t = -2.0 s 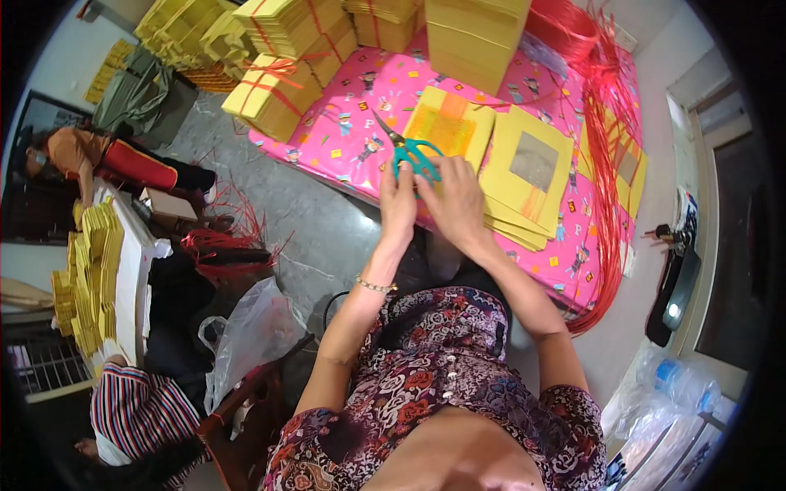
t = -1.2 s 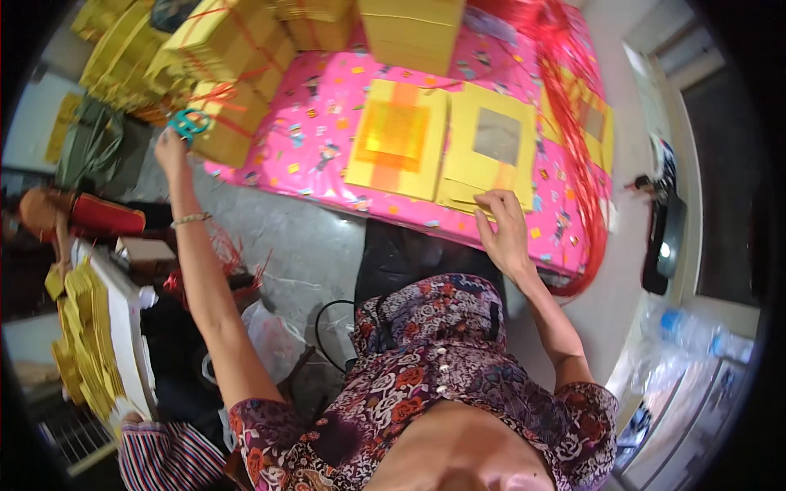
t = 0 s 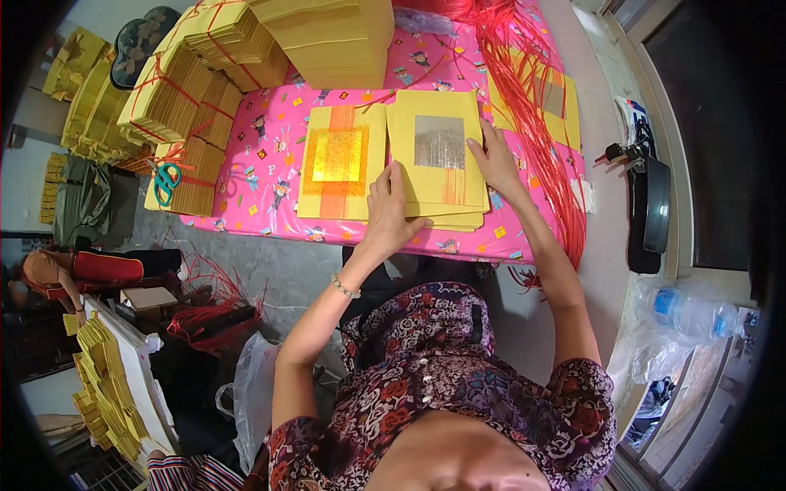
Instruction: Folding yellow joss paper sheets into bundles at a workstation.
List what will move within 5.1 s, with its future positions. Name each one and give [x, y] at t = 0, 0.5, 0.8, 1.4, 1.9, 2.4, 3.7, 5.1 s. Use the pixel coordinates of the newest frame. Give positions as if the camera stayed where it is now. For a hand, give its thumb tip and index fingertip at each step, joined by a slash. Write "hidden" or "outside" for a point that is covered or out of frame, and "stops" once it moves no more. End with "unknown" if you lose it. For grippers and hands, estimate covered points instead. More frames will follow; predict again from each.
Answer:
batch of yellow silver-foil joss paper: [436, 147] [436, 147] [436, 147] [436, 151] [437, 148] [436, 148] [439, 150] [436, 123]
left hand: [425, 222]/[394, 164] [419, 221]/[391, 170] [413, 205]/[413, 177] [415, 206]/[420, 190] [412, 185]/[410, 180] [413, 180]/[410, 178] [416, 179]/[419, 153] [404, 161]/[420, 141]
right hand: [470, 140]/[481, 122] [472, 139]/[479, 126] [476, 187]/[478, 161] [474, 209]/[473, 180] [476, 185]/[477, 178] [474, 175]/[477, 173] [482, 172]/[491, 150] [488, 170]/[491, 160]

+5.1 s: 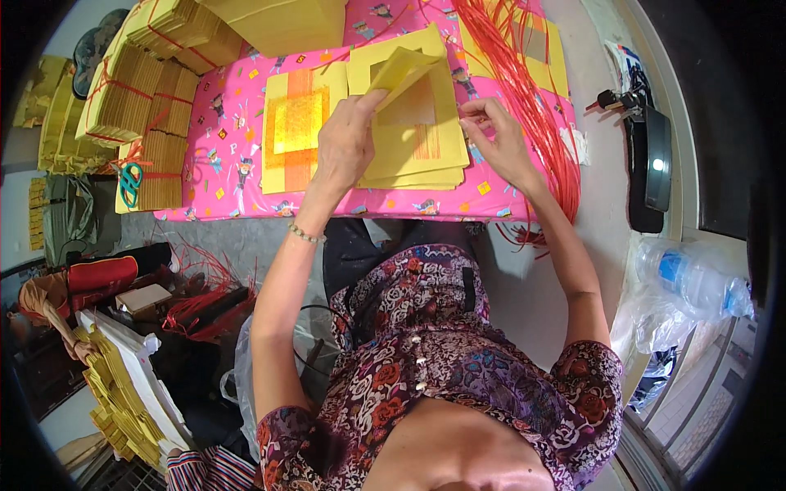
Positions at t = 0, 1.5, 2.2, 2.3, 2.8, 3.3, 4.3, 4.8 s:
batch of yellow silver-foil joss paper: [400, 76] [394, 113] [398, 115] [397, 110] [407, 135] [430, 138] [417, 121] [418, 120]
left hand: [369, 121]/[384, 97] [340, 136]/[320, 120] [340, 137]/[317, 115] [340, 135]/[316, 111] [378, 141]/[380, 105] [414, 139]/[410, 106] [390, 112]/[393, 96] [401, 124]/[393, 99]
right hand: [466, 122]/[469, 112] [469, 116]/[469, 82] [474, 117]/[472, 83] [472, 116]/[467, 86] [444, 99]/[416, 88] [428, 108]/[412, 101] [439, 113]/[426, 102] [433, 131]/[436, 92]

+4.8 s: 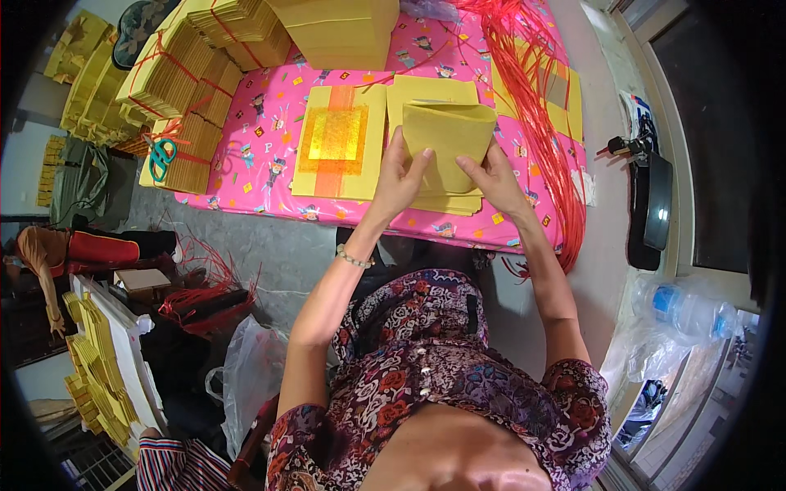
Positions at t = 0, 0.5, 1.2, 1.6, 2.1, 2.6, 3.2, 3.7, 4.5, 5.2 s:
batch of yellow silver-foil joss paper: [447, 147] [447, 149] [445, 160] [446, 151] [449, 146] [444, 151] [447, 173] [433, 185] [432, 173] [442, 177]
left hand: [432, 148]/[427, 125] [433, 156]/[426, 130] [434, 167]/[429, 144] [433, 155]/[426, 133] [440, 135]/[437, 120] [437, 143]/[432, 124] [436, 165]/[429, 136] [419, 175]/[418, 149] [416, 161]/[415, 143] [426, 168]/[424, 152]
right hand: [459, 159]/[465, 124] [460, 161]/[466, 125] [461, 147]/[458, 128] [466, 131]/[467, 109] [468, 136]/[461, 121] [465, 140]/[459, 128] [486, 128]/[476, 121] [461, 169]/[455, 175] [463, 195]/[456, 199] [522, 152]/[518, 144]

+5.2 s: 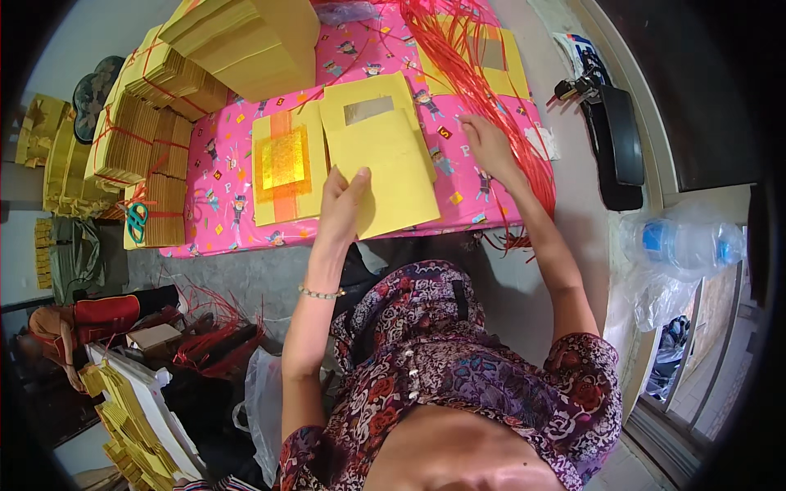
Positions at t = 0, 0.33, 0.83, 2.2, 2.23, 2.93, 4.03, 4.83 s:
batch of yellow silver-foil joss paper: [383, 174] [421, 165] [466, 145] [456, 127] stops
batch of yellow silver-foil joss paper: [368, 107] [368, 107] [368, 107] [368, 107] [368, 107] [358, 140] stops
left hand: [367, 170]/[364, 155] [407, 157]/[404, 141] [380, 164]/[372, 146] [373, 201]/[344, 164] [373, 201]/[344, 164] [368, 204]/[347, 171] [375, 196]/[375, 184] [373, 188]/[372, 183]
right hand: [466, 125]/[462, 118] [477, 126]/[473, 121] [486, 126]/[481, 125] [400, 83]/[410, 77] [400, 82]/[409, 76] [396, 85]/[402, 80] [425, 168]/[424, 153] [430, 179]/[432, 166]

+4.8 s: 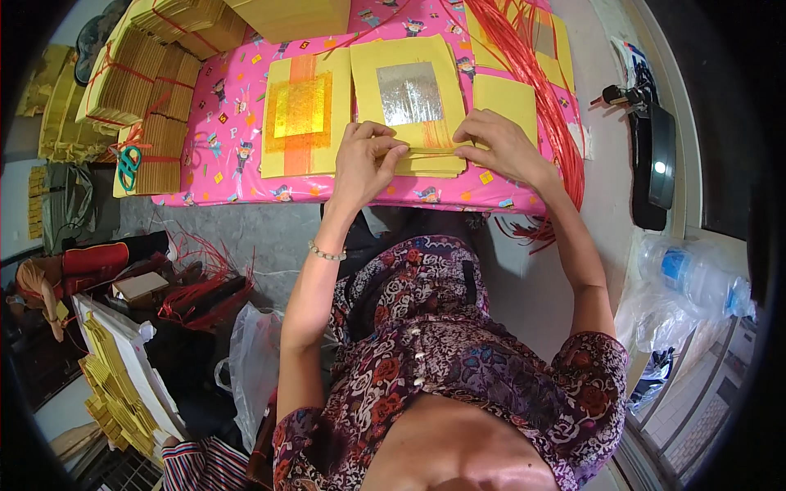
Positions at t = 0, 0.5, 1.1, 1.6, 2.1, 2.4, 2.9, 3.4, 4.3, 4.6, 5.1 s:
batch of yellow silver-foil joss paper: [409, 97] [410, 97] [409, 96] [409, 96] [405, 87] [398, 57] [394, 94] [401, 102] [402, 111] stops
left hand: [401, 150]/[400, 146] [401, 150]/[399, 145] [401, 153]/[400, 145] [401, 151]/[398, 144] [403, 137]/[403, 117] [359, 120]/[366, 102] [344, 130]/[334, 112] [344, 134]/[326, 118] [345, 137]/[330, 116] [344, 136]/[327, 112] [347, 138]/[334, 116]
right hand: [464, 152]/[468, 139] [463, 154]/[467, 138] [464, 149]/[469, 138] [464, 148]/[468, 137] [454, 125]/[457, 111] [476, 68]/[467, 52] [477, 66]/[461, 53] [487, 92]/[476, 70] [479, 89]/[478, 63] [480, 86]/[479, 76] [464, 88]/[470, 52]

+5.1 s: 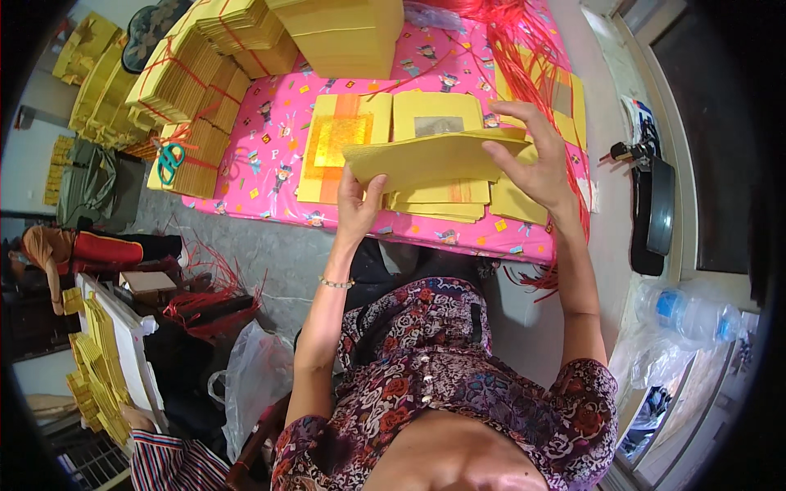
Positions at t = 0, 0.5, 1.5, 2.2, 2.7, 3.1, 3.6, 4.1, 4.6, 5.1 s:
batch of yellow silver-foil joss paper: [435, 160] [425, 166] [439, 178] [458, 183] [456, 169] [454, 158] [453, 151] [456, 160] stops
left hand: [382, 176]/[373, 155] [382, 174]/[376, 156] [420, 177]/[425, 148] [444, 190]/[440, 156] [443, 169]/[428, 137] [428, 140]/[435, 134] [442, 153]/[440, 128] [444, 167]/[436, 141] [445, 170]/[439, 146] [450, 167]/[441, 138]
right hand: [490, 143]/[498, 112] [473, 149]/[475, 124] [468, 158]/[447, 144] [469, 184]/[462, 160] [468, 176]/[471, 148] [471, 154]/[459, 143] [468, 157]/[469, 129] [463, 174]/[471, 139] [465, 169]/[470, 142] [470, 159]/[470, 139]

